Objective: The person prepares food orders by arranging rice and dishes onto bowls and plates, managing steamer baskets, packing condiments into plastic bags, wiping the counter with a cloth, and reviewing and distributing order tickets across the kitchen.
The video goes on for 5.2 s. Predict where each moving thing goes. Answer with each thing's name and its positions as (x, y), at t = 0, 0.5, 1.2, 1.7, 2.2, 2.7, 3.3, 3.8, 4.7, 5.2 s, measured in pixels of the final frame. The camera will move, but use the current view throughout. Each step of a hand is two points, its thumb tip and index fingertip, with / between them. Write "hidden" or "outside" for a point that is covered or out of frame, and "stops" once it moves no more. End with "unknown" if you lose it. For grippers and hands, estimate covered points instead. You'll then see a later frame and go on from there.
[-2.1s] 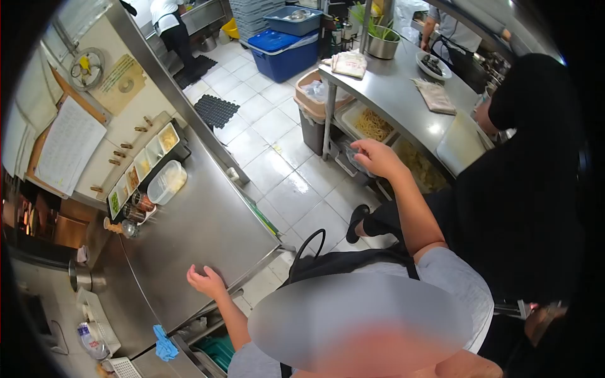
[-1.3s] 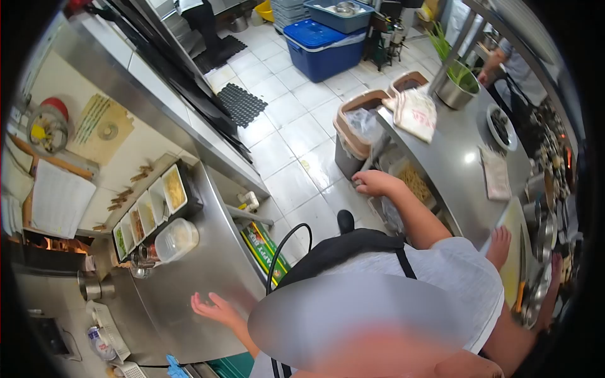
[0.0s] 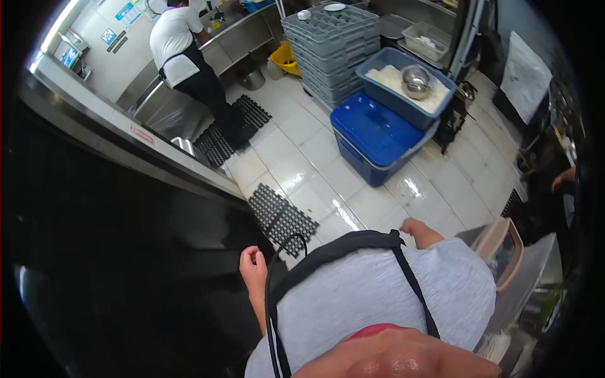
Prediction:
stack of small white square dishes: (303, 15) (303, 15) (303, 15) (308, 19) (305, 17) (289, 11) (312, 45) (416, 45) (520, 287) hidden
left hand: (258, 253)/(256, 249) (223, 149)/(222, 148) (253, 50)/(254, 49) (272, 21)/(274, 22) (301, 13)/(304, 17) (295, 11)/(297, 15) (313, 40)/(312, 46) (414, 40)/(433, 49) (525, 288)/(530, 309) unknown
right hand: (401, 231)/(405, 230) (326, 128)/(328, 126) (316, 13)/(317, 19) (304, 13)/(313, 18) (299, 15)/(310, 14) (283, 12)/(285, 4) (281, 56)/(288, 56) (251, 187)/(247, 187) (357, 374)/(355, 377) outside

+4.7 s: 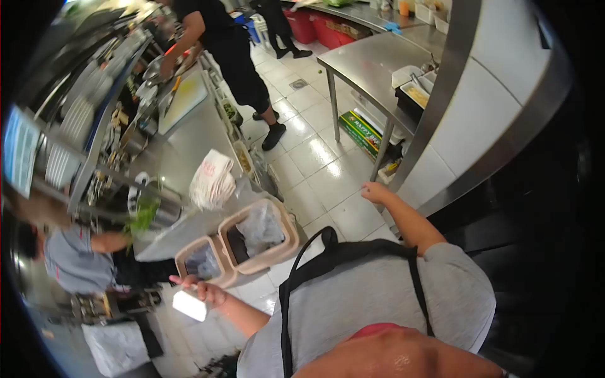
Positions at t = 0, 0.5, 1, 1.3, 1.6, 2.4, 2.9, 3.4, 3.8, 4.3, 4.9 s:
stack of small white square dishes: (190, 305) (228, 83) (241, 47) (258, 27) (279, 9) outside (396, 16) (417, 35) stops
left hand: (184, 305)/(172, 278) (222, 89)/(232, 71) (237, 44)/(243, 37) (259, 24)/(266, 19) (284, 5)/(291, 1) outside (398, 18)/(403, 19) (421, 36)/(425, 38) (420, 21)/(423, 25) outside outside
right hand: (364, 198)/(365, 190) (378, 170)/(383, 169) (344, 52)/(348, 48) (354, 53)/(363, 51) (357, 52)/(366, 51) (382, 48)/(390, 46) (387, 51)/(393, 49) (382, 49)/(387, 48) (382, 50)/(387, 49) (395, 28)/(398, 27) (419, 22)/(427, 23)

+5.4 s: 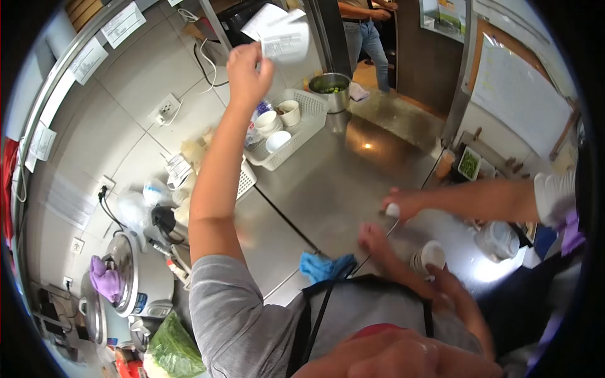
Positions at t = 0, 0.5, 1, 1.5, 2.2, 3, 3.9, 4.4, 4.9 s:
white paper order ticket: (285, 43) (288, 218) (79, 114) (80, 101) hidden hidden hidden hidden hidden
white paper order ticket: (269, 23) (290, 227) (305, 201) (327, 255) (234, 328) outside hidden hidden hidden
white paper order ticket: (265, 21) (292, 236) (295, 219) (320, 267) (213, 312) outside hidden hidden hidden
left hand: (266, 60)/(264, 54) (264, 235)/(269, 231) (64, 120)/(67, 121) (60, 106)/(59, 111) (239, 343)/(239, 328) outside unknown
right hand: (362, 234)/(360, 227) (295, 189)/(293, 193) (318, 208)/(314, 197) (336, 254)/(332, 250) (243, 326)/(235, 324) outside unknown

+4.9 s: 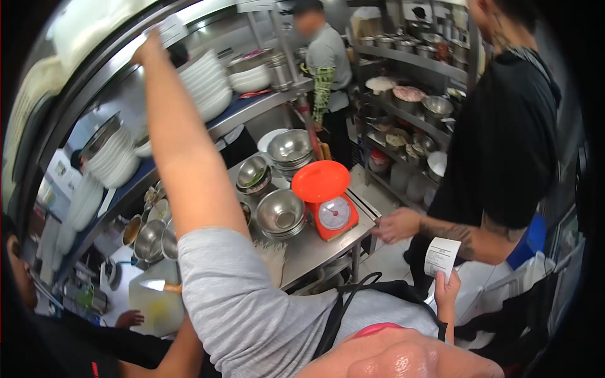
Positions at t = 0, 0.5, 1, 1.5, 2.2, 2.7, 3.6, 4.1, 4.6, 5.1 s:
white paper order ticket: (441, 258) (526, 236) (534, 196) (527, 162) (506, 144) (485, 85) hidden hidden hidden hidden
left hand: (150, 30)/(139, 43) (427, 120)/(429, 79) (516, 226)/(517, 220) (496, 194)/(499, 197) (503, 146)/(498, 145) (486, 112)/(481, 109) (485, 133)/(482, 137) (504, 152)/(500, 158) (543, 208)/(542, 219) (534, 244)/(531, 253)
right hand: (440, 273)/(440, 265) (526, 242)/(523, 239) (535, 200)/(533, 196) (528, 165)/(526, 164) (514, 142)/(509, 141) (490, 89)/(485, 83) (464, 21)/(463, 18) (501, 87)/(499, 88) (512, 205)/(510, 210) (506, 287)/(503, 289)

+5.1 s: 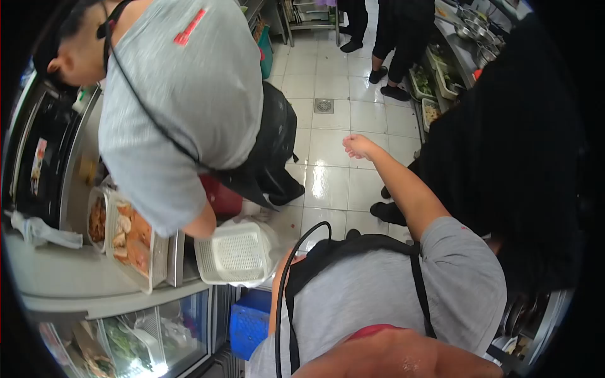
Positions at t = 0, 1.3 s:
left hand: (302, 251)/(297, 243) (264, 96)/(262, 101)
right hand: (343, 144)/(344, 144) (327, 48)/(326, 49)

